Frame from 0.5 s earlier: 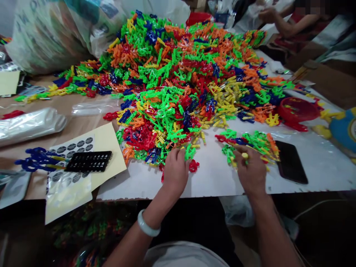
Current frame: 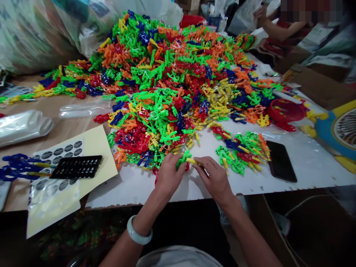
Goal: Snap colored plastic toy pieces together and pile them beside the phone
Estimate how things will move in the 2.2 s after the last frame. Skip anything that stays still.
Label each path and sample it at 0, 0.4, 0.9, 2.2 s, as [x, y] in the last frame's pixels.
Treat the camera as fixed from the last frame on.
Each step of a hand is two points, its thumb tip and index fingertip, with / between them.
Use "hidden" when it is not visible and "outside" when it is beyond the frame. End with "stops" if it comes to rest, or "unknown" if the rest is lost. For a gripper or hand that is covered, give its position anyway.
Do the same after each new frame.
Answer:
green plastic toy figure: [184, 159] [179, 166] [192, 178] hidden
yellow plastic peg: [191, 161] [187, 164] [204, 174] hidden
red plastic toy figure: [186, 167] [186, 167] [186, 167] [172, 160]
left hand: [185, 162]/[186, 156] [182, 169]/[185, 164] [188, 181]/[189, 175] [171, 164]/[172, 163]
right hand: [197, 166]/[193, 159] [195, 172]/[187, 164] [210, 174]/[207, 170] [184, 178]/[184, 178]

